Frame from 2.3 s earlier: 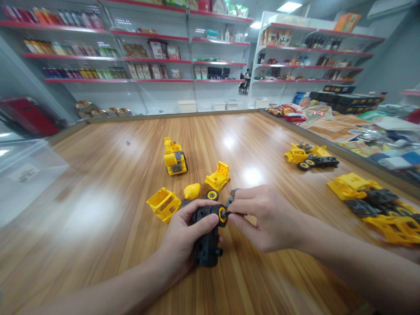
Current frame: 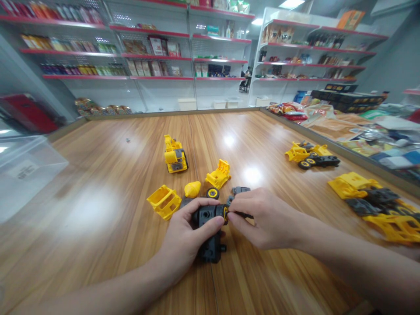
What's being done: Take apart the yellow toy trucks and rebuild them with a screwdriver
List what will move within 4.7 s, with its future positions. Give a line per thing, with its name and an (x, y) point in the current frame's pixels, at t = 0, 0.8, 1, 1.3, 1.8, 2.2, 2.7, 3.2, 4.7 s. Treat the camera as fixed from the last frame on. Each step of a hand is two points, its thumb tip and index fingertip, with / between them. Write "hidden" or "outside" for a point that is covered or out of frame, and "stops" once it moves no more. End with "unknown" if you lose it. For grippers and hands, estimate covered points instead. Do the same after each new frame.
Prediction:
black toy truck chassis: (209, 233) (209, 232) (209, 232) (209, 232) (208, 232) (217, 238) (234, 261) (222, 284) (211, 204)
small black screwdriver: (241, 214) (240, 212) (240, 212) (241, 212) (242, 210) (248, 198) (238, 211) hidden (252, 188)
black toy wheel with yellow hub: (202, 201) (202, 201) (202, 201) (202, 201) (202, 201) (202, 201) (202, 201) (202, 201) (229, 183)
left hand: (223, 217)/(217, 206) (221, 216)/(216, 205) (221, 217)/(216, 205) (221, 217)/(215, 206) (221, 215)/(215, 205) (217, 210)/(222, 206) (223, 241)/(234, 219) (218, 287)/(238, 254) (213, 215)/(209, 200)
right hand: (235, 218)/(239, 225) (233, 217)/(232, 218) (234, 217)/(231, 216) (234, 216)/(233, 218) (231, 214)/(232, 221) (232, 196)/(232, 200) (232, 217)/(218, 205) (226, 237)/(211, 210) (233, 187)/(230, 181)

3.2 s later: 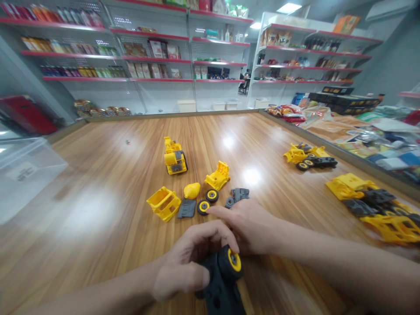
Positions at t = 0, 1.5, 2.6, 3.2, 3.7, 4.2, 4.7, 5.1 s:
black toy truck chassis: (220, 284) (210, 206) (213, 207) (205, 204) (202, 205) stops
small black screwdriver: hidden (250, 189) (251, 192) (247, 203) (245, 201) (241, 206) stops
black toy wheel with yellow hub: (203, 207) (227, 184) (225, 187) (222, 199) (220, 209) (217, 209) (218, 211) (218, 213)
left hand: (216, 288)/(237, 255) (212, 216)/(208, 201) (203, 213)/(207, 203) (210, 210)/(209, 188) (214, 214)/(213, 191) (213, 212)/(213, 198) (213, 212)/(212, 194) (216, 214)/(213, 201)
right hand: (224, 239)/(210, 211) (232, 188)/(228, 182) (232, 192)/(226, 187) (227, 210)/(221, 193) (229, 206)/(225, 197) (229, 211)/(228, 212) (229, 213)/(228, 211) (231, 214)/(229, 214)

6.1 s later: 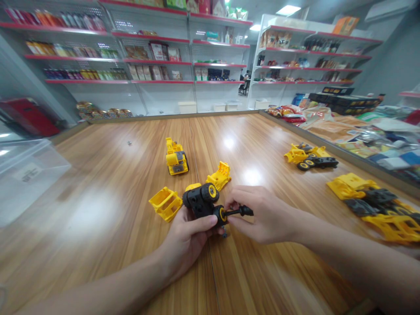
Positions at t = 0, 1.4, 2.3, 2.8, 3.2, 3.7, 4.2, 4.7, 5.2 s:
black toy truck chassis: (202, 206) (202, 205) (200, 207) (201, 207) (204, 204) (227, 257) (221, 253) (244, 283) (243, 259)
small black screwdriver: (241, 211) (241, 214) (240, 213) (240, 213) (241, 212) (241, 202) (235, 205) (229, 207) (229, 204)
black toy wheel with yellow hub: (220, 215) (220, 218) (217, 217) (217, 219) (219, 215) (231, 233) (237, 247) hidden hidden
left hand: (219, 216)/(215, 204) (217, 217)/(213, 204) (218, 222)/(211, 203) (217, 227)/(210, 204) (217, 215)/(211, 199) (232, 271)/(239, 248) (231, 269)/(232, 253) outside/(241, 268) (243, 283)/(236, 254)
right hand: (233, 218)/(231, 215) (230, 219)/(231, 220) (225, 218)/(229, 221) (224, 221)/(228, 222) (227, 214)/(229, 215) (233, 206)/(229, 202) (230, 213)/(214, 204) (225, 210)/(221, 205) (220, 209)/(223, 202)

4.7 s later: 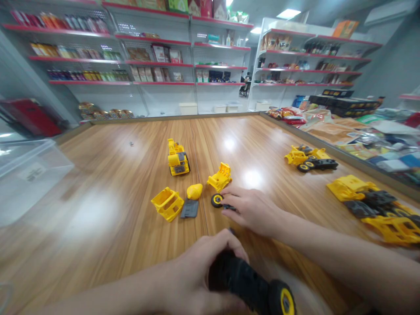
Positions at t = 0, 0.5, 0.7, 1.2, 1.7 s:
black toy truck chassis: (245, 282) (243, 258) (247, 268) (232, 229) (232, 230)
small black screwdriver: (230, 207) (230, 204) (228, 205) (247, 193) (252, 201)
black toy wheel with yellow hub: (217, 200) (217, 202) (217, 201) (225, 191) (224, 203)
left hand: outside/(242, 267) (243, 282)/(237, 254) (244, 292)/(238, 260) (229, 231)/(224, 225) (228, 231)/(227, 217)
right hand: (226, 210)/(222, 205) (221, 209)/(224, 202) (219, 210)/(222, 202) (230, 198)/(226, 190) (233, 212)/(225, 203)

